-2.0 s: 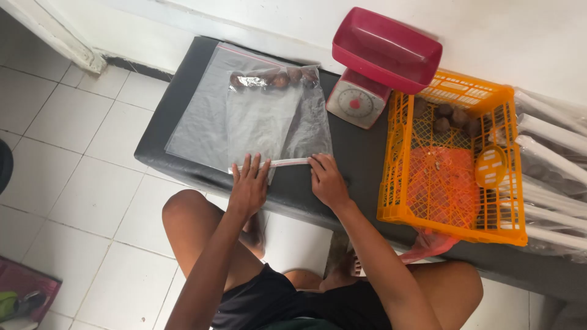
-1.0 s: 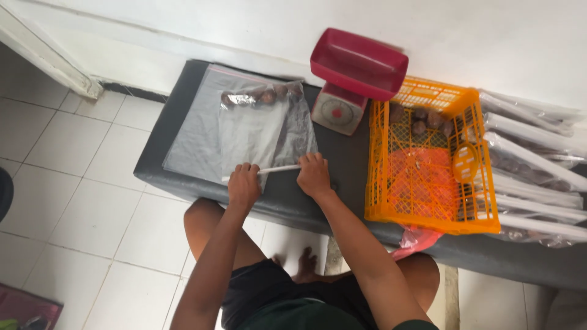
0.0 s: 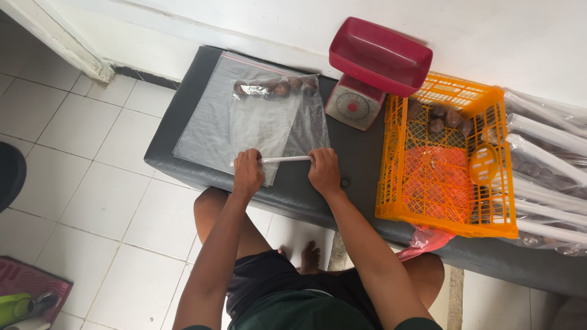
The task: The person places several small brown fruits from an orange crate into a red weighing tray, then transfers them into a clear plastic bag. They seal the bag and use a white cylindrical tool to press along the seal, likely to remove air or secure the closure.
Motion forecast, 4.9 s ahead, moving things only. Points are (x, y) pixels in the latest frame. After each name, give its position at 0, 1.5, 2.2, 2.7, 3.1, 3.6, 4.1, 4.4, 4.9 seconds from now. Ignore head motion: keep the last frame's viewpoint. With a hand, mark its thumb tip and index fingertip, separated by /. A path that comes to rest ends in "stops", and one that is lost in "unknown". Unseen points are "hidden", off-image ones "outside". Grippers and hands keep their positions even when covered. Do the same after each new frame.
left hand: (259, 162)/(259, 159) (252, 154)/(255, 151) (245, 146)/(248, 143) (254, 156)/(257, 146) (253, 148)/(252, 146) (252, 144)/(252, 143) (248, 147)/(246, 144) stops
right hand: (315, 157)/(309, 158) (313, 148)/(315, 147) (318, 146)/(318, 141) (317, 145)/(311, 143) (316, 140)/(312, 140) (319, 137)/(313, 137) (322, 139)/(320, 138) stops

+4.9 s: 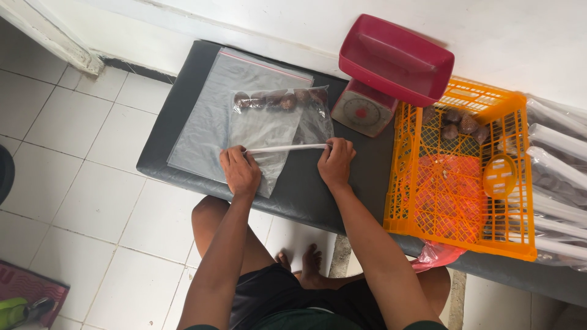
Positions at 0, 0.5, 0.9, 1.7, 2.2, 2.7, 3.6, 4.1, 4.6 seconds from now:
clear plastic bag filled with brown fruits: (281, 119) (281, 120) (282, 123) (282, 125) (283, 127) (282, 130) (283, 133) stops
right hand: (330, 148)/(327, 144) (329, 149)/(323, 146) (331, 149)/(325, 148) (330, 150)/(325, 147) (330, 147)/(324, 146) (329, 148)/(327, 146) (326, 152)/(318, 149) (322, 149)/(313, 147) (318, 147)/(313, 145)

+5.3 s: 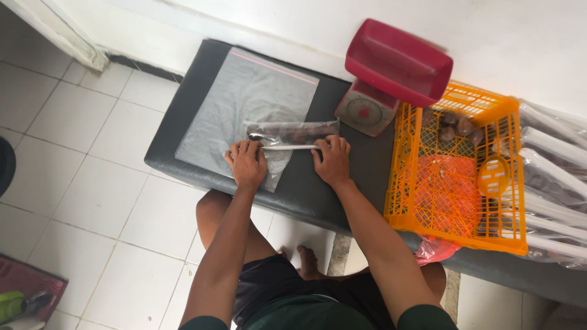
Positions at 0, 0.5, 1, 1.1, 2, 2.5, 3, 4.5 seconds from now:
clear plastic bag filled with brown fruits: (291, 136) (304, 132) (395, 237) (433, 272) outside outside stops
left hand: (259, 151)/(260, 148) (270, 134)/(271, 123) (353, 229)/(351, 216) (380, 250)/(384, 246) (564, 210)/(575, 209) (525, 213)/(534, 198) (334, 190)/(333, 174) (341, 188)/(340, 159)
right hand: (313, 149)/(317, 146) (330, 128)/(331, 128) (434, 244)/(437, 243) (481, 286)/(472, 280) outside (581, 223)/outside (451, 198)/(449, 183) (420, 184)/(427, 167)

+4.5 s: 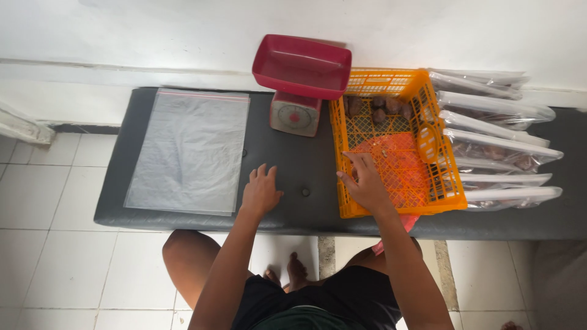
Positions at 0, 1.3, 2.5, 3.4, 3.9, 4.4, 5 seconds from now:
small brown fruit: (355, 106) (354, 66) (299, 80) stops
small brown fruit: (379, 116) hidden hidden (381, 94) (325, 69) (315, 66) (315, 66)
left hand: (282, 195)/(273, 168) (288, 196)/(283, 160) stops
right hand: (339, 172)/(343, 155) (345, 68)/(347, 54) (347, 127)/(347, 102) (378, 92)/(387, 84) (325, 73)/(322, 57) (399, 72)/(398, 66) (387, 118)/(390, 111)

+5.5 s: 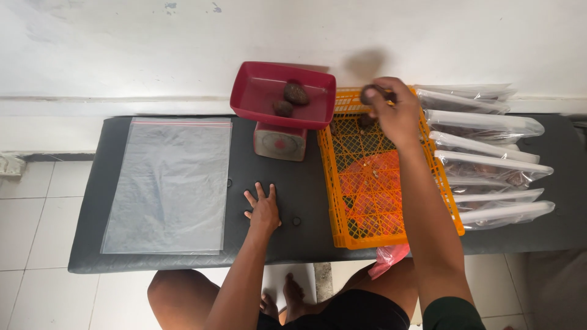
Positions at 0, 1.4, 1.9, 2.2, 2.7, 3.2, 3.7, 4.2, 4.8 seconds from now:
small brown fruit: (371, 94) (298, 109) stops
small brown fruit: (397, 127) (397, 127) (384, 121) (342, 97) (311, 100) stops
small brown fruit: (365, 121) (365, 121) (365, 121) (366, 121) (368, 121) (370, 121) (367, 127) (356, 141) (311, 171)
left hand: (277, 225)/(270, 187) (277, 226)/(270, 187) (278, 225)/(271, 186) (278, 226)/(271, 186) (278, 226)/(271, 187) (278, 226)/(271, 187) (278, 227)/(271, 187) (279, 225)/(271, 186) (314, 183)/(309, 158)
right hand: (372, 90)/(376, 83) (385, 147)/(392, 124) (381, 123)/(391, 114) (341, 107)/(338, 89) (329, 94)/(320, 87) (372, 124)/(374, 115) (366, 135)/(370, 120) (351, 144)/(358, 135) (328, 184)/(325, 172)

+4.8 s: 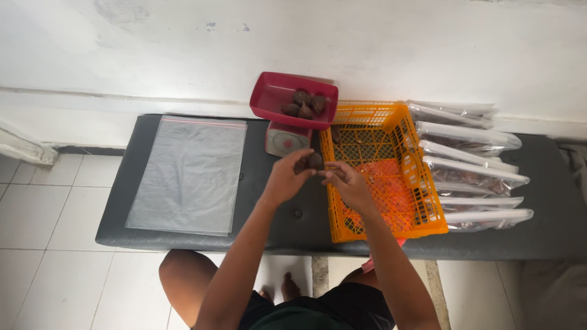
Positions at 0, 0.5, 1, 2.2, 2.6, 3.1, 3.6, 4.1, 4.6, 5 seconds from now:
small brown fruit: (314, 162) (278, 98) (282, 93) stops
small brown fruit: (336, 134) (336, 134) (336, 134) (338, 135) (375, 117) (286, 100) (279, 100) stops
left hand: (316, 170)/(312, 150) (278, 102)/(275, 93) (263, 174)/(263, 167) (268, 224)/(262, 205) (268, 223)/(263, 204) (271, 224)/(265, 205) (269, 225)/(264, 206) (256, 210)/(254, 200) (230, 242)/(222, 229) (229, 233)/(226, 230)
right hand: (327, 172)/(325, 164) (317, 193)/(315, 185) (317, 193)/(315, 188) (344, 142)/(344, 143) (380, 112)/(383, 114) (289, 93)/(291, 91) (337, 83)/(329, 99) (325, 176)/(326, 165) stops

